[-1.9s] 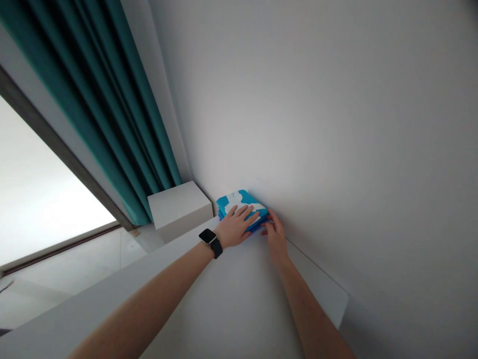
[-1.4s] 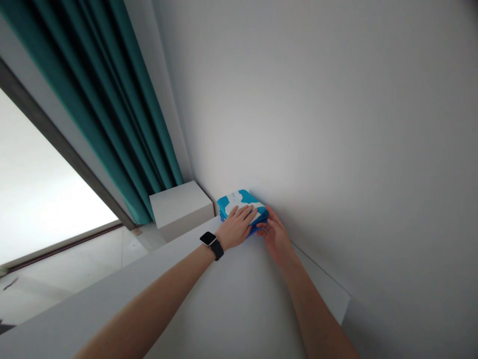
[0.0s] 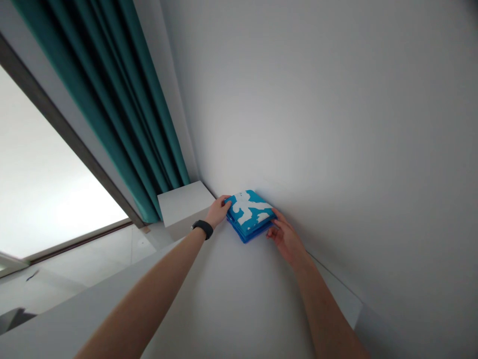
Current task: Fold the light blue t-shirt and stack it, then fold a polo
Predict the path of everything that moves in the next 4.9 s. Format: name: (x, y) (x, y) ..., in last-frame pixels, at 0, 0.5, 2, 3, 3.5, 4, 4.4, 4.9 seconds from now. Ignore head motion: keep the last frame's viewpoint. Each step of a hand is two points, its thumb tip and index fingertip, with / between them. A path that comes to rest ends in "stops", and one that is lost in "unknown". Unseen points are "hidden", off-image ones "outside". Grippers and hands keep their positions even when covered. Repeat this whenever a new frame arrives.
left hand: (231, 201)/(233, 199) (234, 202)/(237, 195) (222, 206)/(216, 200) (236, 224)/(232, 212) (224, 253)/(224, 237) (218, 272)/(220, 252) (219, 275)/(221, 255) (181, 322)/(192, 298)
right hand: (274, 220)/(273, 208) (277, 222)/(274, 212) (275, 201)/(269, 190) (271, 228)/(278, 219) unknown

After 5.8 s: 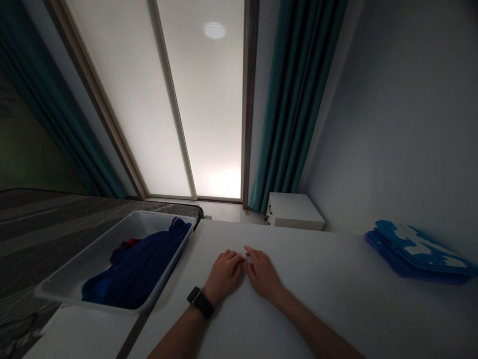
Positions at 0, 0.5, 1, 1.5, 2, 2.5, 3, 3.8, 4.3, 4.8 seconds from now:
navy blue polo shirt: (143, 265) (143, 265) (143, 265) (143, 265) (143, 266) (126, 252) (158, 224) (184, 259) (201, 266) (198, 271)
left hand: (240, 264)/(245, 266) (236, 263)/(241, 264) (184, 271)/(193, 264) (115, 288)/(123, 289) (115, 290)/(125, 286) (106, 282)/(95, 261) (154, 254)/(158, 230) (144, 265)/(156, 260) (170, 278)/(176, 274) (174, 271)/(185, 250)
right hand: (251, 264)/(242, 248) (250, 265)/(242, 259) (222, 262)/(213, 257) (152, 254)/(142, 256) (145, 262)/(136, 267) (140, 217)/(141, 219) (181, 183)/(183, 189) (192, 247)/(185, 240) (223, 245)/(219, 227) (199, 242)/(186, 233)

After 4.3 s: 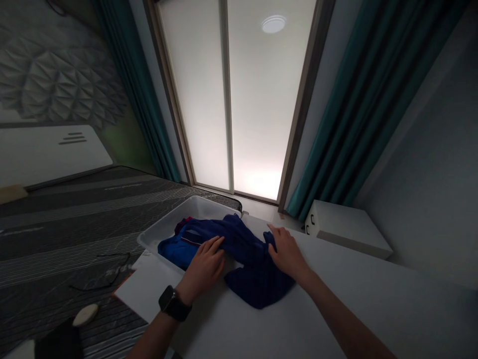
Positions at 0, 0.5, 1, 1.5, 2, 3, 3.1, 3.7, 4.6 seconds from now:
navy blue polo shirt: (248, 257) (248, 261) (287, 289) (311, 315) (314, 315) (318, 319) (321, 323) (319, 319) (332, 298)
left hand: (223, 259)/(227, 257) (230, 254)/(241, 239) (269, 279)/(277, 265) (317, 291)/(318, 265) (301, 283)/(307, 277) (293, 271)/(298, 255) (288, 265)/(299, 255) (282, 261)/(287, 260) (329, 224)/(332, 222)
right hand: (271, 244)/(267, 225) (249, 235)/(238, 223) (322, 272)/(307, 254) (333, 300)/(329, 271) (365, 289)/(352, 278) (359, 338)/(351, 331) (353, 347)/(341, 351) (317, 258)/(314, 257) (371, 219)/(367, 222)

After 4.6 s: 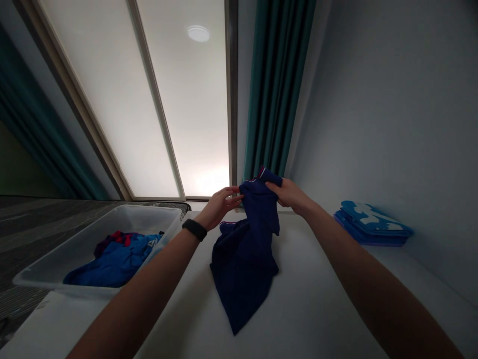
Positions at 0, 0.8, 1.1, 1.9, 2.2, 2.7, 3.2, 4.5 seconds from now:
navy blue polo shirt: (248, 249) (248, 239) (251, 196) (256, 212) (252, 205) (241, 206) (246, 210) (246, 226)
left hand: (237, 193)/(241, 192) (242, 175)/(244, 171) (234, 160)/(235, 142) (244, 222)/(246, 215) (237, 209)/(238, 197) (227, 202)/(229, 199) (220, 211)/(224, 201) (208, 239)/(214, 223)
right hand: (265, 184)/(265, 188) (271, 179)/(269, 179) (278, 168)/(276, 166) (277, 207)/(273, 203) (275, 208)/(271, 208) (266, 212)/(261, 208) (262, 223)/(258, 223) (285, 244)/(270, 232)

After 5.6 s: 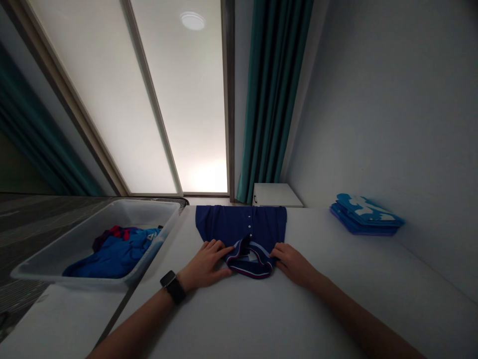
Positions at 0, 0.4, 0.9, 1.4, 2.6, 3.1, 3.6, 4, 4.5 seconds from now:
navy blue polo shirt: (243, 231) (244, 242) (244, 237) (245, 241) (250, 249) (251, 252) (251, 250) (251, 249) (248, 263)
left hand: (230, 270)/(235, 248) (224, 272)/(230, 284) (243, 245)/(247, 249) (239, 266)/(244, 272) (248, 306)/(253, 280) outside/(259, 316) (247, 264)/(251, 246) (244, 258)/(241, 237) (239, 280)/(237, 256)
right hand: (278, 260)/(271, 261) (291, 285)/(283, 291) (258, 254)/(247, 248) (258, 278)/(244, 270) (263, 289)/(249, 284) (265, 329)/(252, 287) (264, 257)/(259, 243) (264, 254)/(264, 238) (265, 282)/(265, 257)

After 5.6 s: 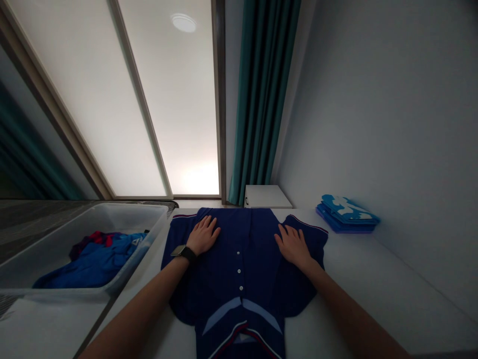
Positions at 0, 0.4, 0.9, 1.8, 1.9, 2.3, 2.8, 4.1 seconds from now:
navy blue polo shirt: (242, 262) (238, 263) (249, 260) (248, 261) (248, 259) (242, 258) (249, 264) (253, 262)
left hand: (219, 229)/(216, 220) (206, 225)/(199, 217) (200, 220)/(199, 214) (215, 226)/(213, 217) (212, 225)/(209, 217) (203, 227)/(198, 219) (216, 238)/(212, 225) (213, 220)/(206, 213)
right hand: (276, 235)/(279, 226) (251, 228)/(251, 220) (274, 232)/(276, 223) (270, 232)/(273, 223) (268, 231)/(270, 221) (260, 229)/(262, 219) unknown

